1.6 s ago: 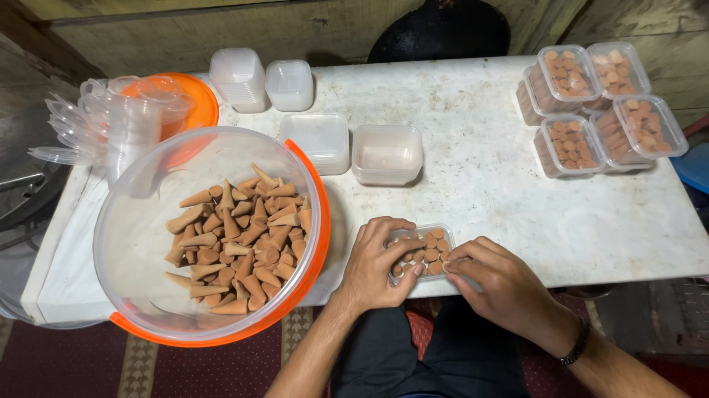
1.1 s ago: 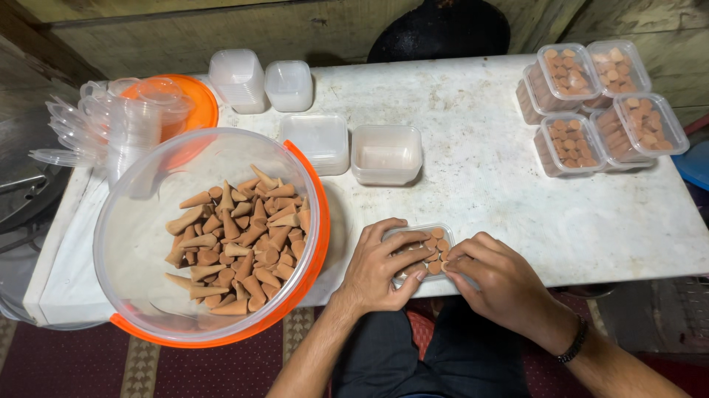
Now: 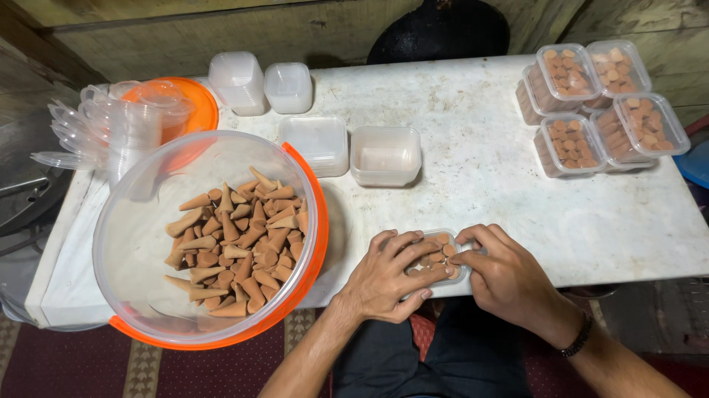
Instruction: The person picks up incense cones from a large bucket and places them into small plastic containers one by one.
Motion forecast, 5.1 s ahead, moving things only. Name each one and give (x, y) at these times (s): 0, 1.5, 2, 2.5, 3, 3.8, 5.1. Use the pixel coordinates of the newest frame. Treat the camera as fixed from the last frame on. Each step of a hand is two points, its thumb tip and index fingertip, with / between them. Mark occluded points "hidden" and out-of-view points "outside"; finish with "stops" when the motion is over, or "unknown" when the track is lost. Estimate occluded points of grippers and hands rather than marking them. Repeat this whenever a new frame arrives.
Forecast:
left hand: (428, 290)/(451, 271) (427, 280)/(430, 257) (428, 281)/(433, 258) (432, 280)/(437, 250) (432, 280)/(438, 254) (430, 291)/(435, 262) (198, 202)/(217, 194)
right hand: (484, 267)/(454, 259) (462, 258)/(447, 262) (468, 259)/(441, 250) (472, 258)/(439, 246) (475, 259)/(439, 246) (470, 249)/(441, 234) (272, 181)/(230, 186)

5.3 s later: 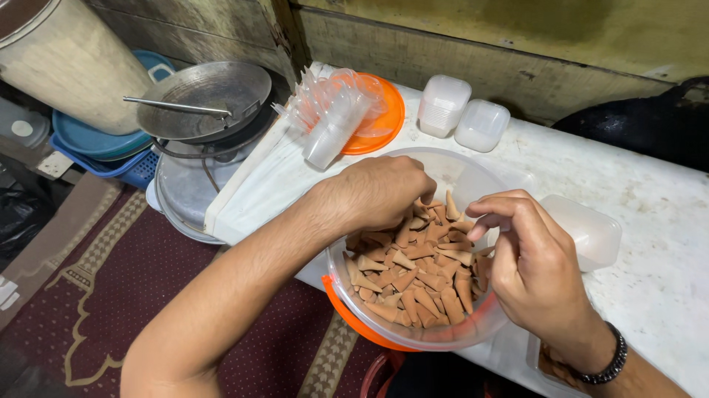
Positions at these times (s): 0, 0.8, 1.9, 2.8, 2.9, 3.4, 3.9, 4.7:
small clear container of cones: (557, 364) (557, 364) (557, 364) (557, 364) (557, 364) (575, 363) (567, 359) (561, 357)
tan incense cone: hidden hidden hidden outside outside (645, 358) (620, 353) hidden
left hand: (399, 203)/(421, 205) (371, 254)/(382, 244) (388, 266)/(396, 256) outside/(647, 397) outside outside/(600, 375) outside/(610, 380) outside/(604, 378)
right hand: (518, 236)/(474, 212) (516, 230)/(471, 212) (509, 232)/(472, 213) outside outside/(652, 395) (652, 371)/(650, 352) (624, 354)/(613, 343) (602, 351)/(590, 349)

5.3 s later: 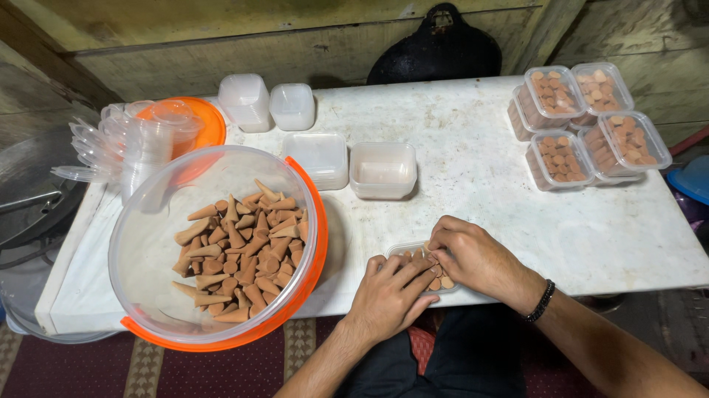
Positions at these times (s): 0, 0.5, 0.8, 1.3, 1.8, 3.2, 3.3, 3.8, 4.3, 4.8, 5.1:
small clear container of cones: (427, 269) (426, 270) (426, 269) (426, 268) (426, 268) (425, 268) (426, 269) (428, 269) (425, 266) (412, 275) (412, 275)
left hand: (438, 296)/(435, 271) (438, 295)/(435, 270) (438, 296)/(435, 269) (437, 295)/(436, 271) (437, 296)/(437, 271) (426, 297)/(421, 273) (431, 301)/(425, 278) (423, 295)/(429, 283) (422, 312)/(424, 288) (203, 330)/(208, 304) (142, 252)/(153, 231)
right hand: (433, 250)/(430, 251) (435, 251)/(421, 248) (431, 252)/(425, 247) (425, 252)/(444, 249) (439, 248)/(443, 255) (435, 250)/(432, 243) (439, 248)/(436, 241) (441, 250)/(435, 243) (426, 240)/(419, 234) (273, 217)/(260, 219) (237, 182)/(202, 184)

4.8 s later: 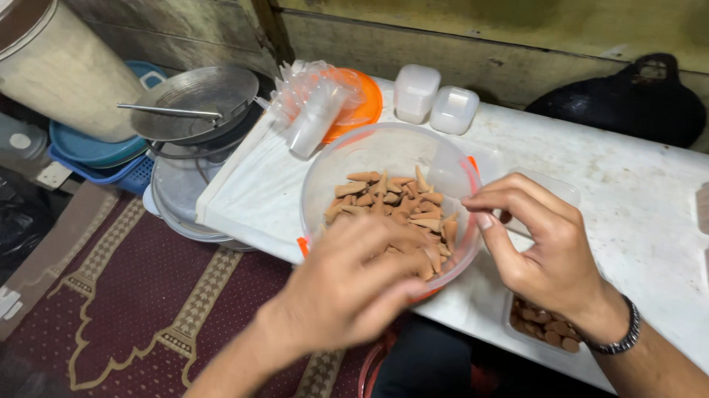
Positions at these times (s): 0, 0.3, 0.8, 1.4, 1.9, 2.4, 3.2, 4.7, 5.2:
left hand: (425, 284)/(426, 264) (356, 195)/(367, 180) (363, 188)/(386, 180) (374, 195)/(388, 201) (372, 248)/(388, 225) (373, 255)/(384, 237) (414, 231)/(419, 213) (526, 287)/(530, 270) (529, 290)/(532, 273)
right hand: (481, 210)/(467, 208) (447, 166)/(416, 157) (460, 173)/(436, 140) (457, 171)/(432, 145) (457, 175)/(432, 149) (451, 169)/(429, 150) (474, 186)/(486, 168) (548, 316)/(548, 321) (555, 316)/(556, 320)

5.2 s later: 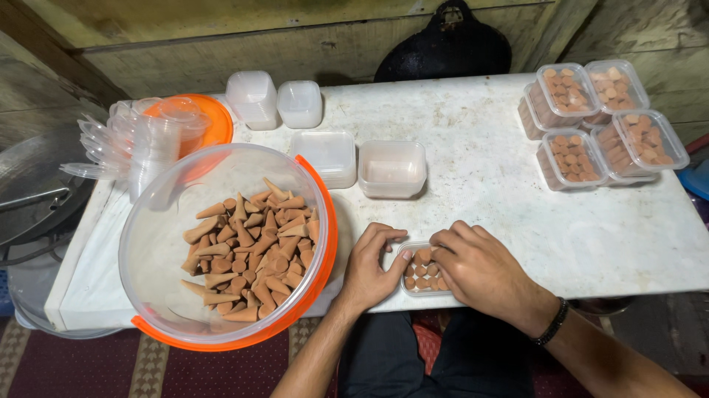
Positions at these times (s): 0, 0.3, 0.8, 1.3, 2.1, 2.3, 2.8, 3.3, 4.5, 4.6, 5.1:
left hand: (409, 251)/(406, 234) (411, 254)/(408, 233) (412, 253)/(409, 234) (411, 254)/(409, 235) (411, 254)/(410, 236) (411, 254)/(410, 236) (427, 322)/(426, 284) (184, 262)/(181, 232) (224, 295)/(233, 265) (229, 307)/(237, 280) (233, 304)/(242, 285)
right hand: (438, 263)/(441, 265) (443, 264)/(438, 262) (447, 267)/(439, 267) (443, 267)/(436, 263) (441, 268)/(440, 262) (444, 268)/(443, 264) (458, 265)/(441, 261) (327, 252)/(316, 252) (248, 195)/(224, 195) stops

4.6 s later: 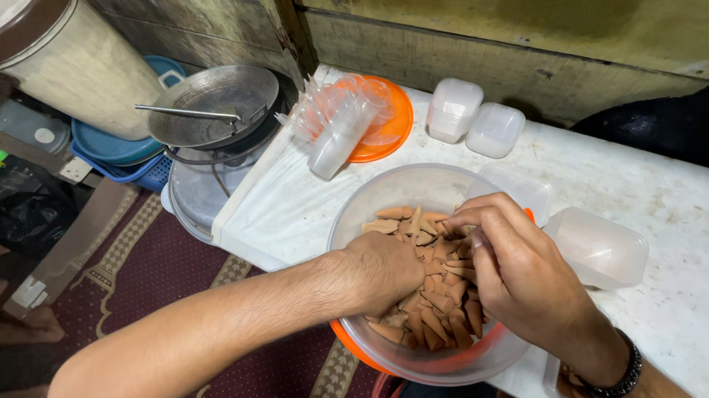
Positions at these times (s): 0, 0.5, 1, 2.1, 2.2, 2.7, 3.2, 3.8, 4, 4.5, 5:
tan incense cone: hidden hidden hidden hidden hidden hidden (432, 268) (437, 256) (434, 257) (428, 258) (452, 260)
left hand: (376, 314)/(388, 289) (377, 312)/(388, 295) (380, 305)/(386, 300) (374, 275)/(406, 243) (377, 279)/(378, 285) (375, 276)/(377, 278) (420, 272)/(412, 249) (437, 261)/(427, 241) (414, 250)/(405, 239) (411, 261)/(416, 245) (384, 267)/(404, 249)
right hand: (483, 238)/(450, 226) (482, 240)/(454, 229) (479, 241)/(453, 231) (479, 241)/(454, 233) (478, 240)/(454, 232) (478, 240)/(455, 234) (438, 275)/(444, 259) (446, 269)/(449, 257) (445, 271)/(454, 244) (439, 279)/(452, 251) (474, 273)/(465, 248)

